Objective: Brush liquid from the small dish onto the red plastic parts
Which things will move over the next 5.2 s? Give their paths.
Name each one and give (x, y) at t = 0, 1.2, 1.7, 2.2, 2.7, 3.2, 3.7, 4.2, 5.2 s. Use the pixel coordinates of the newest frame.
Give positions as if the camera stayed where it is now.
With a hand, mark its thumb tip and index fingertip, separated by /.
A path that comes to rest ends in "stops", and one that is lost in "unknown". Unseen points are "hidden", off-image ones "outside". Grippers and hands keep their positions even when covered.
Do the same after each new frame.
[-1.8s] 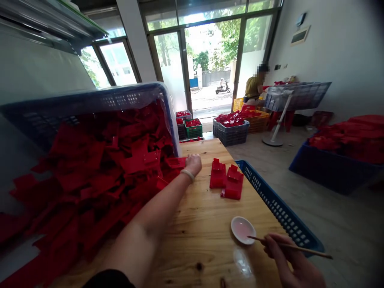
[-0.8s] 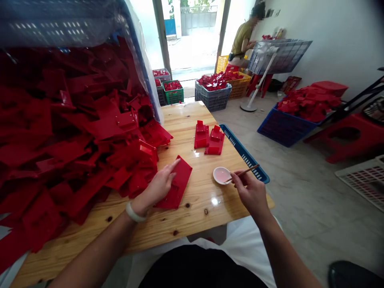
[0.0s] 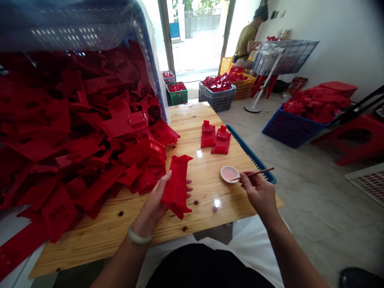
wooden-handled brush: (252, 174) (261, 200) (257, 191) (246, 185) (242, 182) (255, 173) (265, 178) (274, 182) (253, 172)
red plastic part: (178, 186) (194, 195) (193, 194) (192, 194) (192, 194) (194, 173) (210, 138) (199, 148) (199, 148)
red plastic part: hidden hidden hidden hidden hidden hidden hidden (145, 157) (174, 179)
left hand: (174, 169)/(186, 177) (191, 190)/(201, 185) (186, 186)/(200, 186) (180, 182)/(203, 194) (180, 183)/(203, 191) (189, 161)/(195, 168) (204, 133)/(201, 132) (158, 151)/(154, 141) (162, 170)/(178, 165)
right hand: (239, 172)/(240, 176) (223, 200)/(218, 196) (224, 191)/(219, 189) (225, 187)/(220, 186) (223, 183)/(218, 182) (241, 172)/(235, 170) unknown

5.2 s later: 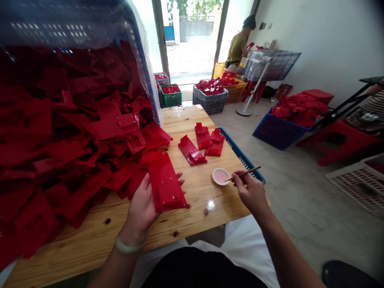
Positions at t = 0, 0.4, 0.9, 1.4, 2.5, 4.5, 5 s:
wooden-handled brush: (242, 174) (238, 171) (261, 177) (245, 200) (232, 187) hidden (265, 185)
red plastic part: (165, 182) (167, 192) (175, 195) (183, 195) (182, 198) hidden hidden
left hand: (152, 174)/(169, 168) (157, 180)/(177, 182) (166, 180)/(185, 187) (175, 185)/(190, 187) (170, 183)/(194, 192) (181, 138)/(178, 135) (165, 145)/(165, 133)
right hand: (231, 172)/(232, 176) (229, 171)/(231, 176) (239, 174)/(239, 174) (211, 199)/(207, 194) (212, 187)/(206, 187) unknown

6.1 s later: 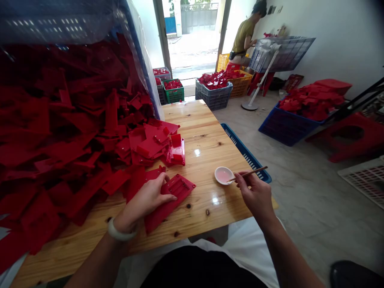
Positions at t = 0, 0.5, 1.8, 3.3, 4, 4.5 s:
wooden-handled brush: (247, 174) (253, 176) (272, 186) (233, 211) (237, 200) (236, 201)
red plastic part: (169, 200) hidden (173, 205) (177, 209) (179, 209) (181, 207)
right hand: (234, 173)/(234, 176) (237, 174)/(239, 175) (250, 179)/(247, 179) (205, 205)/(198, 200) (209, 197)/(205, 195) (208, 199)/(205, 195)

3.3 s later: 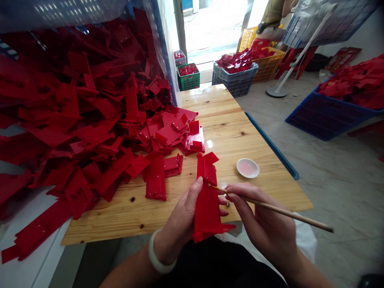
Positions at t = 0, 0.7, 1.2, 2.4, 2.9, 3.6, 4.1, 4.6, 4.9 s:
wooden-handled brush: (270, 207) (275, 195) (272, 196) (338, 196) (284, 171) (274, 168) (296, 177) (290, 194) (282, 190)
red plastic part: (194, 138) (194, 138) (194, 138) hidden hidden (197, 165) (204, 183) (209, 184) (210, 183)
left hand: (200, 173)/(221, 188) (203, 174)/(226, 187) (201, 175)/(224, 186) (223, 122)/(220, 123) unknown
right hand: (231, 197)/(226, 191) (237, 188)/(233, 186) (235, 191)/(232, 186) (312, 185)/(302, 182) (268, 165)/(264, 169) (261, 165)/(259, 169) (270, 173)/(266, 170) (245, 190)/(239, 185) (242, 184)/(236, 182)

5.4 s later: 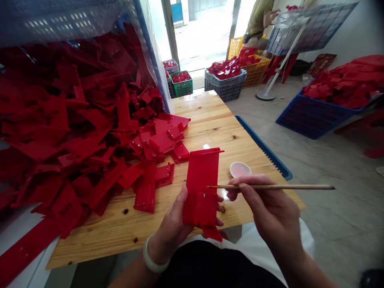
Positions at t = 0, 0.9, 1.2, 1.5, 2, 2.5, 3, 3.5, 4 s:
wooden-handled brush: (271, 187) (298, 178) (315, 182) (305, 181) (304, 188) (283, 216) (261, 213) (269, 221) (261, 208)
red plastic part: (202, 191) (211, 162) (217, 136) (219, 132) stops
red plastic part: (167, 138) (167, 138) (167, 138) (173, 132) (172, 145) (198, 213) (201, 216) stops
left hand: (187, 183)/(217, 195) (206, 150)/(212, 157) (217, 123)/(215, 127) (177, 128)/(172, 126) (178, 145)/(184, 142) (191, 185)/(214, 203) (194, 186)/(215, 207) (194, 184)/(216, 208) (190, 188)/(219, 208)
right hand: (240, 184)/(235, 183) (274, 172)/(266, 170) (288, 175)/(278, 173) (283, 175)/(274, 174) (277, 181)/(271, 176) (235, 205)/(229, 200) (220, 204)/(215, 201) (224, 207)/(217, 202) (226, 203)/(218, 200)

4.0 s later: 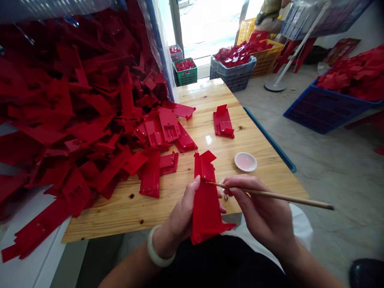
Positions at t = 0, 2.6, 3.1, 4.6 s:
wooden-handled brush: (269, 194) (306, 178) (307, 184) (273, 158)
red plastic part: (206, 199) (217, 124) stops
red plastic part: (181, 110) (165, 71) (193, 178) (196, 186)
left hand: (194, 175)/(223, 195) (176, 94)/(159, 65) (196, 186)/(176, 162) (189, 168)/(205, 177)
right hand: (232, 189)/(224, 186) (272, 172)/(264, 173) (274, 176)/(269, 174) (259, 156)/(258, 162)

